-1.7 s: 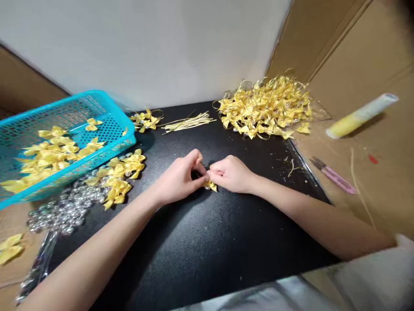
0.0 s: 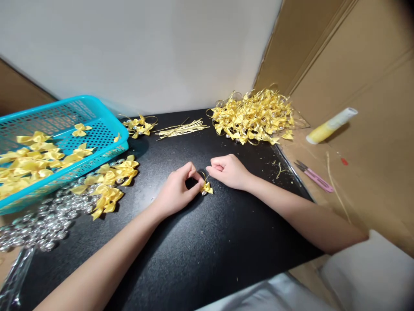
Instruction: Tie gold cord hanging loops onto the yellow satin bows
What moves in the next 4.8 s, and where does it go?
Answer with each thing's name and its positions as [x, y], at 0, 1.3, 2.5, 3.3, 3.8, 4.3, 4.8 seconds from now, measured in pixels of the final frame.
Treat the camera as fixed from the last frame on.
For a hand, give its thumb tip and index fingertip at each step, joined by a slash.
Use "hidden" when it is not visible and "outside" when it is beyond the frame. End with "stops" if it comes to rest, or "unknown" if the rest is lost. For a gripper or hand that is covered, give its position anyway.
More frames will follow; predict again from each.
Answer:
yellow satin bow with bell: [206, 188] [212, 188] [214, 190] [215, 190] [214, 194] [214, 188] [214, 189]
pink thread snips: [314, 177] [228, 190] [224, 173] [221, 176] [219, 177] [225, 171] [226, 168]
length of gold cord: [204, 172] [226, 165] [220, 168] [218, 173] stops
left hand: [202, 182]/[191, 182] [209, 191]/[215, 184] [210, 192]/[215, 183] [210, 185]/[207, 180] [210, 187]/[208, 179] [210, 184]/[203, 178] [208, 184]/[205, 182]
right hand: [209, 167]/[223, 172] [235, 191]/[234, 191] [220, 179]/[219, 171] [217, 180]/[216, 182] [214, 181]/[215, 183] [217, 174]/[224, 180] [218, 172]/[224, 178]

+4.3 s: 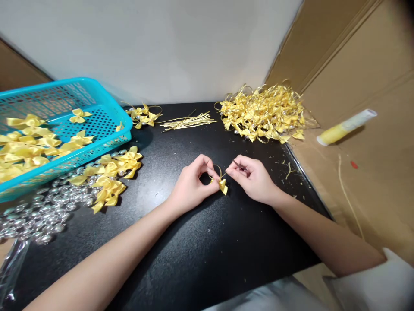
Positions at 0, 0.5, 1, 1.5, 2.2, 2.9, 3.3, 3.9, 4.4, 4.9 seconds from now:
pink thread snips: [242, 168] [242, 165] [240, 168] [238, 168] [243, 165] [242, 165] [241, 162] [244, 181] stops
length of gold cord: [226, 174] [226, 173] [225, 171] [223, 170] [226, 173] [226, 169] [230, 169] [233, 167] stops
left hand: [218, 181]/[211, 174] [215, 181]/[213, 179] [217, 185]/[219, 178] [219, 181]/[219, 177] [220, 181]/[214, 177] [221, 184]/[225, 188] [222, 184]/[230, 184] stops
right hand: [227, 171]/[233, 177] [227, 169]/[233, 176] [225, 169]/[230, 175] [222, 171]/[226, 176] [226, 169]/[230, 175] [227, 168]/[232, 174] [236, 165]/[230, 167] [235, 181]/[243, 187] stops

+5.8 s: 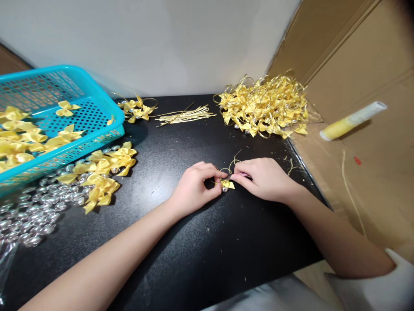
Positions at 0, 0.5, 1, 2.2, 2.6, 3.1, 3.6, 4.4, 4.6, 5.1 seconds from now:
yellow satin bow with bell: [227, 185] [226, 184] [227, 184] [227, 193] [227, 196] [226, 196] [227, 196] [221, 195] [224, 191] [222, 184]
left hand: [221, 183]/[228, 180] [220, 183]/[228, 179] [221, 182]/[229, 177] [218, 178]/[216, 176] [219, 184]/[222, 184] [218, 188]/[220, 184] [222, 189]/[221, 189] [222, 185]/[218, 188] [222, 182]/[219, 186] [216, 179]/[217, 181]
right hand: [232, 176]/[242, 182] [233, 174]/[245, 180] [231, 175]/[240, 180] [237, 180]/[246, 185] [236, 185]/[246, 188] [237, 182]/[247, 186] [236, 184]/[246, 189] [233, 182]/[243, 189] [235, 180]/[243, 186] [236, 176]/[241, 181]

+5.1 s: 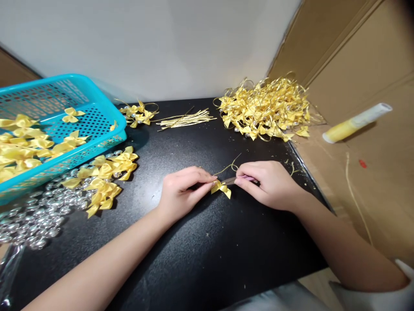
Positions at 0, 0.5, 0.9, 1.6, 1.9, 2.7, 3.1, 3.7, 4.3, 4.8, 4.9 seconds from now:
yellow satin bow with bell: [221, 188] [222, 191] [223, 191] [225, 193] [226, 193] [225, 189] [225, 189] [218, 178] [200, 150] [202, 160] [203, 162]
pink thread snips: [241, 179] [240, 180] [241, 180] [240, 181] [241, 181] [279, 146] [309, 164] [320, 168] stops
length of gold cord: [230, 166] [232, 163] [234, 162] [232, 163] [231, 164] [223, 158] stops
left hand: [215, 183]/[216, 186] [215, 186]/[218, 188] [217, 187]/[220, 189] [218, 188]/[222, 188] [218, 187]/[222, 188] [206, 172]/[206, 167] [212, 185]/[210, 184] [207, 178]/[206, 176] [195, 160]/[195, 178] [201, 166]/[195, 186] [201, 167]/[196, 186]
right hand: [236, 180]/[241, 186] [233, 182]/[239, 186] [232, 183]/[240, 187] [232, 184]/[243, 190] [233, 183]/[244, 189] [275, 149]/[275, 149] [310, 163]/[311, 161] [227, 174]/[219, 177] [210, 148]/[207, 150] [211, 160]/[212, 164] [210, 161]/[214, 169]

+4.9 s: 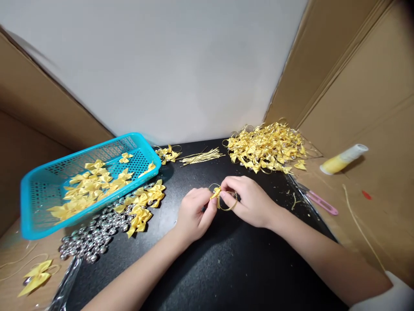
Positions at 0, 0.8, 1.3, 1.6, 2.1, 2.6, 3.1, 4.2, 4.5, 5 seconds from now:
yellow satin bow with bell: [216, 194] [218, 194] [217, 196] [218, 197] [219, 198] [218, 192] [215, 195] [219, 209] stops
left hand: [215, 197]/[211, 213] [217, 198]/[213, 211] [215, 195]/[210, 213] [214, 196]/[210, 213] [212, 197]/[211, 215] [213, 196]/[209, 210] [214, 196]/[210, 212] [219, 206]/[212, 218] [221, 206]/[214, 220] [223, 206]/[209, 219]
right hand: [221, 193]/[225, 199] [223, 197]/[233, 207] [224, 195]/[230, 199] [221, 198]/[229, 207] [222, 197]/[231, 204] [227, 190]/[233, 191] [221, 193]/[221, 198] [222, 209]/[227, 208] [222, 209]/[228, 210] [224, 208]/[230, 209]

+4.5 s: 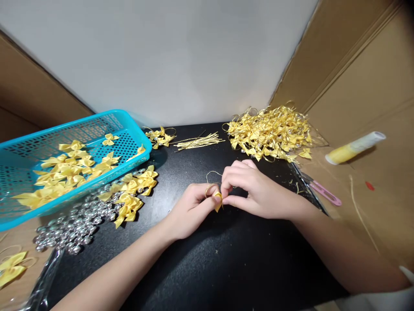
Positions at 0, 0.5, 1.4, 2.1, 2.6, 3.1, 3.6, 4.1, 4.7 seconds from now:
yellow satin bow with bell: [218, 200] [221, 200] [220, 201] [222, 201] [221, 200] [222, 195] [228, 197] [230, 204] [232, 208]
pink thread snips: [322, 190] [322, 190] [322, 190] [322, 190] [322, 190] [322, 190] [320, 188] [318, 184] [251, 203]
left hand: [221, 197]/[212, 212] [223, 196]/[206, 210] [225, 197]/[214, 214] [223, 194]/[208, 209] [221, 194]/[209, 208] [218, 192]/[208, 206] [226, 196]/[219, 196] [231, 203]/[233, 209] [234, 208]/[240, 209]
right hand: [222, 199]/[228, 200] [224, 198]/[231, 200] [222, 201]/[229, 203] [229, 195]/[227, 200] [226, 192]/[229, 197] [233, 184]/[230, 187] [314, 189]/[317, 185] [315, 184]/[318, 188] [254, 203]/[252, 204]

